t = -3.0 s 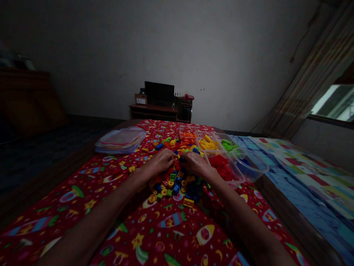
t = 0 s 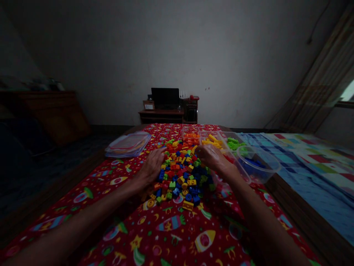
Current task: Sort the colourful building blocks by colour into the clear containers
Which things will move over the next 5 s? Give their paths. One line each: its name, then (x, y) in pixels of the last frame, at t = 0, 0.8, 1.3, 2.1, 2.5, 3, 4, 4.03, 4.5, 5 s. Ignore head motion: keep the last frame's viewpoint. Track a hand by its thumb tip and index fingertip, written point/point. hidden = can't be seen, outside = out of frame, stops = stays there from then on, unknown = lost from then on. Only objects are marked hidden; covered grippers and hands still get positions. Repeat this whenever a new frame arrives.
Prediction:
pile of mixed colourful blocks: (178, 173) (173, 180) (174, 176) stops
green building block: hidden hidden hidden (193, 157) (202, 150) hidden hidden hidden hidden hidden
green building block: hidden hidden hidden hidden hidden hidden (207, 136) (212, 134) (232, 131) hidden
left hand: (162, 154)/(166, 148) (182, 141)/(180, 143) (181, 145)/(183, 143) (173, 171)/(178, 160) (168, 170)/(177, 158) (171, 161)/(175, 150) (161, 141)/(165, 141) (159, 141)/(163, 141) (150, 149)/(152, 148) (151, 151)/(154, 149)

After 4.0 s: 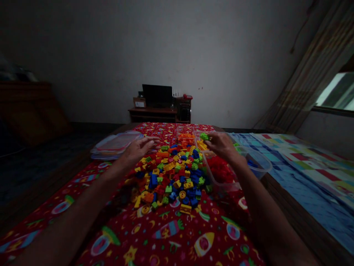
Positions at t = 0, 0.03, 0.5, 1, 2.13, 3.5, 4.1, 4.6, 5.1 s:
green building block: (204, 137) (208, 135) (227, 132) hidden hidden hidden hidden hidden hidden
yellow building block: hidden hidden hidden hidden hidden (187, 147) (201, 133) hidden hidden
left hand: (157, 142)/(160, 141) (155, 142)/(158, 142) (143, 150)/(146, 148) (144, 152)/(147, 150) (146, 154)/(149, 151) (147, 156)/(151, 151) (146, 156)/(151, 152) (150, 155)/(154, 151) (161, 160)/(166, 155)
right hand: (206, 141)/(206, 143) (210, 139)/(210, 141) (223, 133)/(226, 133) (163, 146)/(162, 147) (222, 135)/(222, 135) (191, 150)/(187, 148) (205, 131)/(202, 130) (187, 150)/(181, 148) (170, 166)/(169, 163)

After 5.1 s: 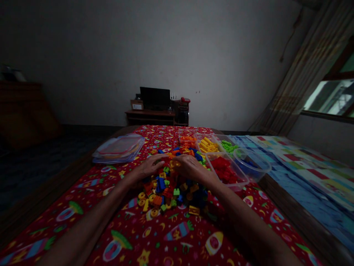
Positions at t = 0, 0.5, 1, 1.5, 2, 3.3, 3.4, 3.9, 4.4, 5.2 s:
yellow building block: (172, 164) (207, 137) hidden hidden hidden hidden hidden hidden hidden hidden
left hand: (166, 162)/(169, 158) (173, 171)/(178, 167) (166, 165)/(171, 159) (164, 160)/(167, 149) (175, 161)/(175, 152) (165, 169)/(165, 169) (169, 172)/(170, 171) (179, 166)/(177, 152) (180, 162)/(180, 159) (172, 172)/(176, 171)
right hand: (175, 168)/(173, 165) (205, 139)/(208, 138) (184, 165)/(180, 165) (176, 171)/(176, 173) (179, 170)/(171, 159) (188, 172)/(187, 171) (189, 175)/(188, 171) (186, 170)/(184, 166) (187, 168)/(185, 164) (190, 169)/(188, 169)

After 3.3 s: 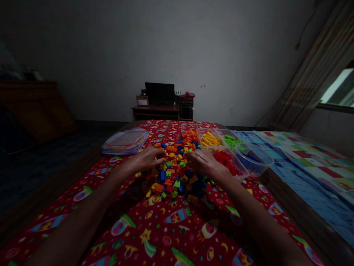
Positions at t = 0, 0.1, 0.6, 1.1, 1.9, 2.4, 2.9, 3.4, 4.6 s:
orange building block: hidden hidden hidden hidden hidden hidden (181, 155) (198, 132) hidden
left hand: (166, 160)/(166, 161) (170, 163)/(171, 162) (179, 158)/(178, 144) (180, 153)/(180, 151) (173, 164)/(177, 163) (172, 160)/(173, 160) (178, 155)/(175, 152) (153, 147)/(155, 147) (149, 150)/(153, 151)
right hand: (188, 163)/(187, 163) (189, 167)/(189, 163) (186, 162)/(184, 158) (187, 159)/(185, 156) (190, 161)/(188, 162) (187, 160)/(184, 158) (186, 158)/(183, 159) (200, 134)/(199, 132) unknown

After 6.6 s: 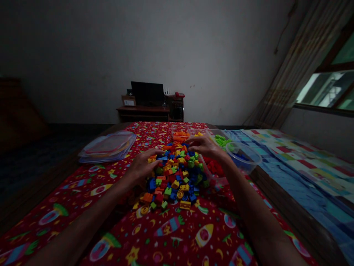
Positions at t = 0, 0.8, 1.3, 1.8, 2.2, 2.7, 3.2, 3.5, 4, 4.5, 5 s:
blue building block: hidden (174, 155) (235, 143) hidden hidden hidden hidden hidden hidden hidden hidden
blue building block: hidden hidden hidden hidden hidden (166, 156) (202, 136) (238, 150) hidden hidden hidden
left hand: (164, 160)/(164, 155) (171, 159)/(168, 148) (156, 170)/(160, 164) (152, 194)/(157, 182) (155, 173)/(155, 168) (162, 161)/(162, 156) (164, 157)/(162, 154) (155, 157)/(154, 156) (153, 161)/(152, 155) (161, 166)/(162, 161) (165, 167)/(167, 159)
right hand: (188, 150)/(184, 145) (177, 162)/(171, 160) (234, 143)/(234, 141) (195, 147)/(192, 148) (194, 158)/(186, 154) (175, 163)/(169, 154) (202, 143)/(198, 138) (236, 144)/(237, 142) (190, 152)/(187, 152) (182, 164)/(177, 164) (180, 162)/(174, 159)

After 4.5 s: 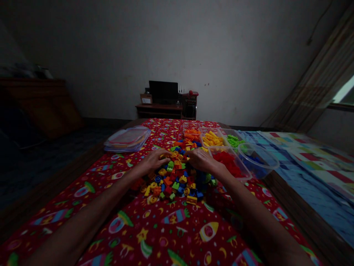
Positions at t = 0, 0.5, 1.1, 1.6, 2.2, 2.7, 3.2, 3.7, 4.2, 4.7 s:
yellow building block: hidden hidden (176, 161) (180, 157) (215, 140) hidden hidden hidden hidden hidden
yellow building block: hidden hidden hidden hidden hidden hidden hidden (179, 153) (180, 155) (201, 135)
left hand: (171, 160)/(172, 156) (174, 162)/(177, 154) (171, 161)/(173, 159) (178, 159)/(177, 147) (171, 154)/(173, 153) (168, 161)/(173, 159) (171, 160)/(176, 156) (174, 156)/(174, 148) (177, 158)/(174, 146) (165, 145)/(165, 141)
right hand: (191, 160)/(186, 159) (189, 158)/(183, 155) (186, 164)/(176, 163) (180, 163)/(175, 156) (213, 138)/(211, 131) (189, 160)/(184, 161) (187, 166)/(184, 167) (184, 161)/(178, 150) (182, 162)/(177, 156) (201, 139)/(200, 137)

